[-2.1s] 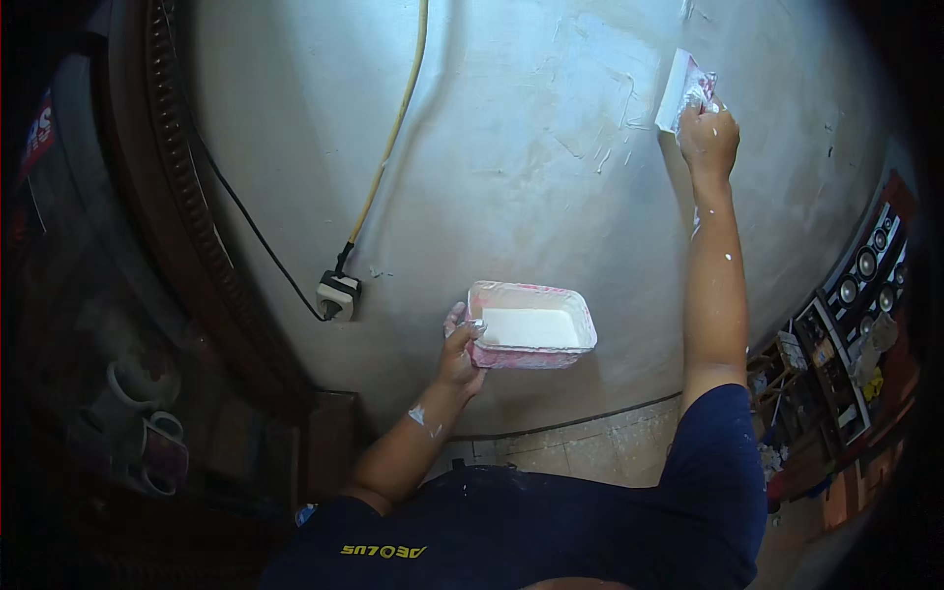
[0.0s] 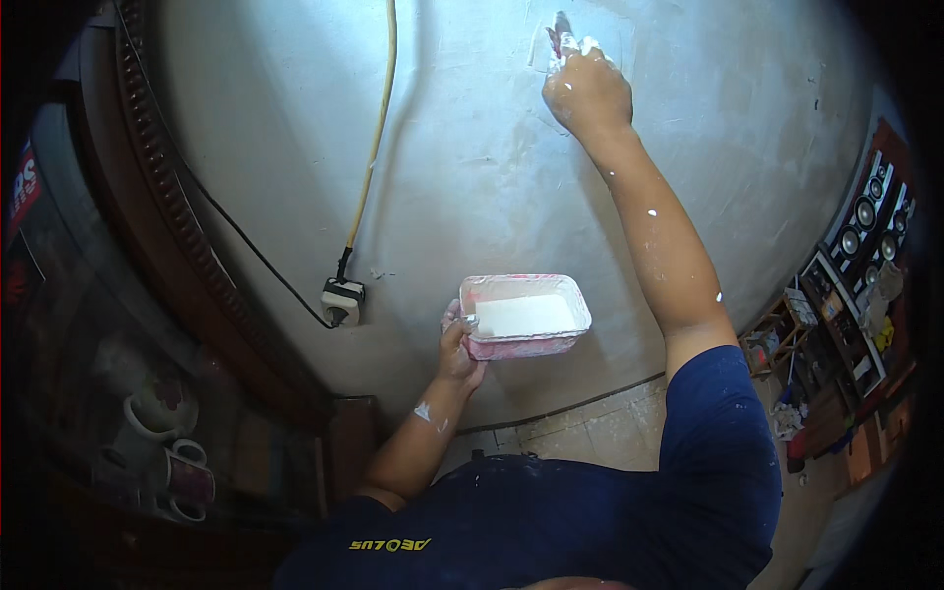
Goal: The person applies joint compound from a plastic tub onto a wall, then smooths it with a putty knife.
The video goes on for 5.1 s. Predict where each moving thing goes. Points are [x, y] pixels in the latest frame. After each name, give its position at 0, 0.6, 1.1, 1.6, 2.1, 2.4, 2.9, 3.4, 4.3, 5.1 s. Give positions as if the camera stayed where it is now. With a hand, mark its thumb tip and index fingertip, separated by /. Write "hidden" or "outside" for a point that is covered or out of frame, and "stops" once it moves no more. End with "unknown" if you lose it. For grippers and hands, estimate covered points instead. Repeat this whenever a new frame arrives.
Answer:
pink plastic tub of joint compound: [524, 316] [529, 311] [534, 327] [540, 353] [529, 373] [529, 385] [526, 386] [532, 397] [525, 372] [459, 384]
red putty knife: [562, 40] [614, 108] [544, 304] [547, 334] [530, 358] [549, 362] [536, 384] [545, 378] [534, 354] [460, 368]
left hand: [471, 322]/[473, 294] [475, 314]/[486, 291] [480, 310]/[506, 305] [496, 330]/[521, 328] [504, 348]/[530, 349] [501, 359]/[529, 357] [516, 358]/[534, 361] [506, 377]/[527, 374] [493, 364]/[512, 356] [429, 378]/[446, 375]
right hand: [564, 68]/[578, 65] [637, 114]/[630, 118] [566, 315]/[558, 304] [562, 344]/[559, 332] [538, 370]/[540, 362] [559, 370]/[566, 365] [535, 394]/[542, 394] [548, 386]/[555, 385] [538, 356]/[540, 355] [462, 370]/[471, 366]

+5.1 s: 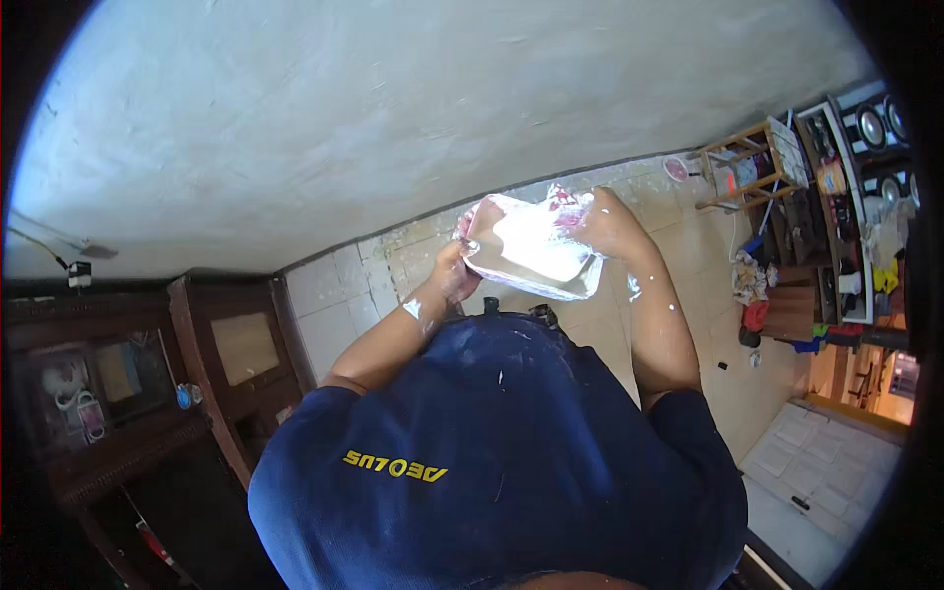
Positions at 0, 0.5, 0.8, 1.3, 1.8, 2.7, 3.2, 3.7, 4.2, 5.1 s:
pink plastic tub of joint compound: [531, 248] [472, 265] [450, 278] [434, 281] [429, 335] [362, 273] [335, 312] stops
red putty knife: [549, 224] [470, 241] [450, 267] [449, 267] [426, 320] [383, 244] [394, 183] [392, 208] [394, 206] [392, 164]
left hand: [465, 236]/[490, 216] [409, 265]/[433, 232] [398, 286]/[409, 244] [383, 299]/[404, 275] [388, 348]/[393, 315] [327, 289]/[334, 270] [306, 334]/[312, 315] [306, 338]/[313, 316] [303, 333]/[314, 310] [301, 320]/[318, 300]
right hand: [560, 235]/[571, 221] [474, 250]/[484, 239] [463, 275]/[475, 260] [463, 277]/[470, 262] [435, 319]/[446, 311] [395, 243]/[388, 247] [403, 179]/[400, 180] [406, 195]/[402, 197] [408, 197]/[405, 198] [400, 152]/[399, 155]

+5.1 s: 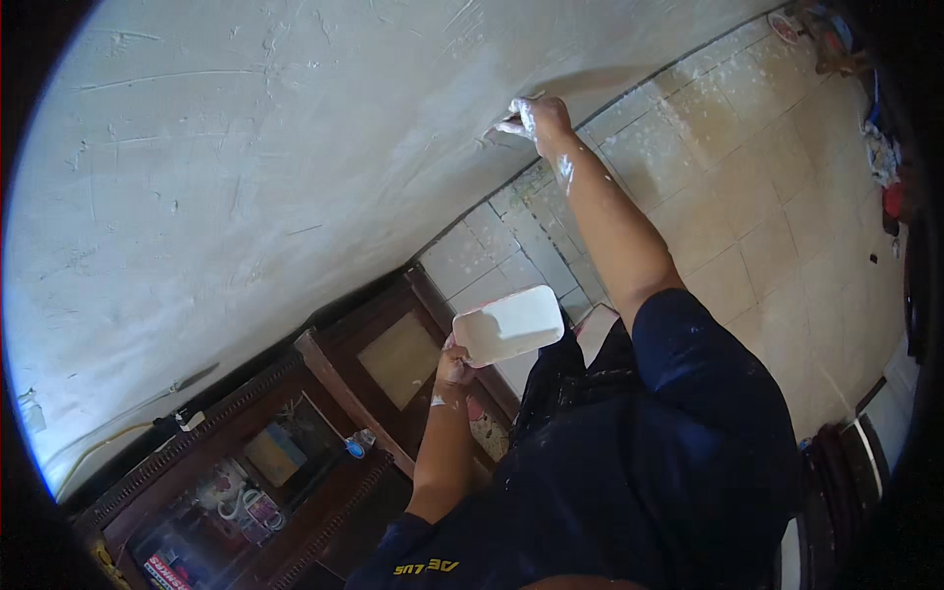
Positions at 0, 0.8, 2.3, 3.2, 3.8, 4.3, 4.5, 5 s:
pink plastic tub of joint compound: [507, 326] [523, 322] [518, 342] [528, 327] [538, 303] [513, 330] [504, 337] [456, 321]
red putty knife: [509, 122] [546, 142] [508, 149] [530, 118] [581, 162] [497, 171] [501, 148] [453, 320]
left hand: [468, 355]/[478, 320] [482, 346]/[492, 310] [484, 374]/[486, 341] [494, 367]/[498, 329] [501, 349]/[506, 310] [483, 371]/[486, 335] [468, 370]/[477, 334] [434, 352]/[440, 327]
right hand: [512, 103]/[511, 107] [543, 138]/[546, 140] [505, 146]/[505, 149] [525, 107]/[525, 109] [590, 150]/[583, 160] [493, 169]/[495, 168] [505, 150]/[505, 149] [494, 350]/[497, 333]

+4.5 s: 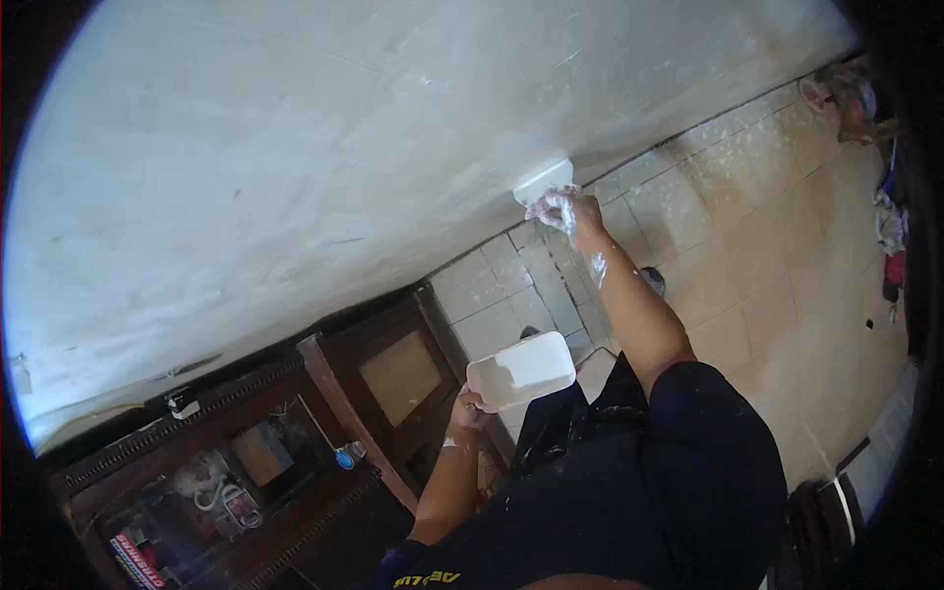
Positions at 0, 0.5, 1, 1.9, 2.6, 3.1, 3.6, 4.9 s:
pink plastic tub of joint compound: [521, 372] [478, 351] [490, 315] [561, 309] [545, 346] [518, 388] [512, 370] [575, 283]
red putty knife: [547, 189] [485, 351] [525, 405] [736, 289] [659, 264] [598, 193] [578, 163] [634, 267]
left hand: [482, 400]/[493, 365] [451, 378]/[460, 354] [459, 342]/[465, 323] [520, 361]/[530, 316] [502, 393]/[510, 353] [471, 414]/[484, 386] [466, 401]/[481, 371] [539, 331]/[546, 295]
right hand: [550, 191]/[550, 190] [521, 385]/[525, 369] [554, 422]/[558, 417] [753, 303]/[748, 291] [672, 266]/[666, 264] [590, 192]/[589, 195] [600, 176]/[598, 172] [684, 296]/[672, 284]

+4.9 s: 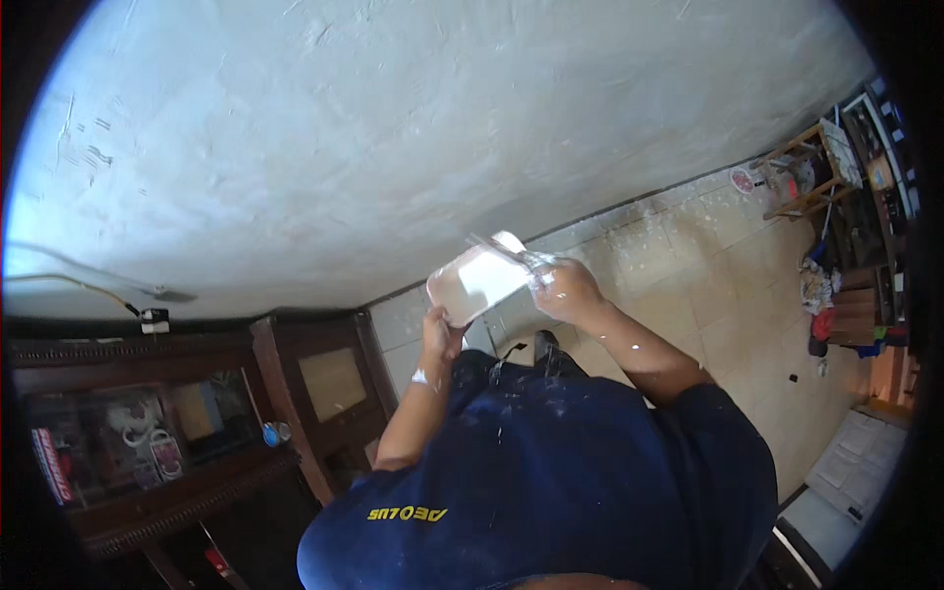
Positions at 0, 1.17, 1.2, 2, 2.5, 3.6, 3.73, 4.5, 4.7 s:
pink plastic tub of joint compound: [478, 280] [360, 348] [360, 348] [392, 311] [389, 321] [337, 335] [337, 330] [357, 324] [360, 329]
red putty knife: [509, 255] [502, 250] [503, 247] [517, 213] [504, 221] [450, 197] [417, 222] [376, 358] [346, 337]
left hand: [448, 309]/[457, 289] [334, 376]/[344, 357] [331, 377]/[342, 359] [358, 348]/[369, 324] [360, 359]/[368, 336] [310, 362]/[317, 345] [312, 356]/[321, 339] [327, 342]/[340, 326] [330, 343]/[340, 328]
right hand: [544, 276]/[537, 270] [518, 252]/[513, 252] [517, 247]/[512, 247] [525, 210]/[524, 207] [516, 227]/[516, 224] [465, 198]/[465, 194] [430, 241]/[432, 232] [394, 381]/[387, 364] [367, 355]/[360, 336]

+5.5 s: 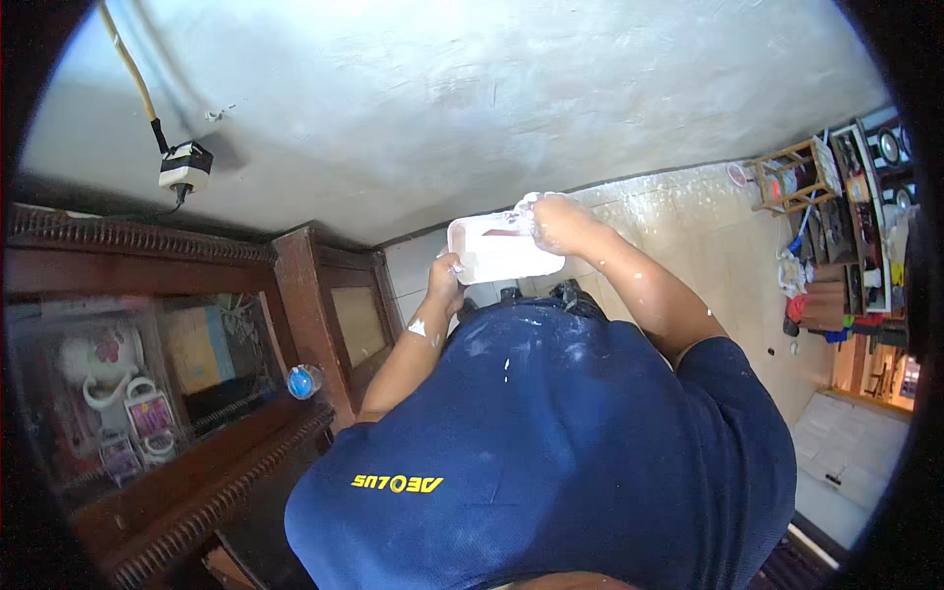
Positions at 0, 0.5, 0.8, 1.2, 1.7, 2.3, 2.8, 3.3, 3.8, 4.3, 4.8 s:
pink plastic tub of joint compound: [501, 249] [565, 217] [569, 231] [506, 262] [471, 304] [471, 299] [475, 296] [471, 305] [477, 299] [478, 301] [489, 258]
red putty knife: [513, 227] [602, 181] [625, 197] [593, 194] [525, 176] [533, 181] [534, 205] [547, 139] [535, 150] [540, 192] [614, 108]
left hand: [459, 260]/[469, 246] [533, 237]/[540, 219] [538, 257]/[541, 238] [480, 294]/[477, 273] [446, 330]/[442, 311] [441, 319]/[440, 298] [442, 319]/[446, 297] [440, 330]/[440, 311] [443, 323]/[448, 309] [448, 331]/[449, 314] [457, 292]/[461, 273]
right hand: [541, 226]/[532, 222] [623, 178]/[613, 170] [644, 195]/[629, 192] [609, 198]/[597, 201] [527, 170]/[521, 173] [537, 180]/[533, 181] [545, 205]/[540, 206] [562, 145]/[557, 143] [542, 146]/[538, 148] [546, 191]/[541, 192] [633, 123]/[624, 117]

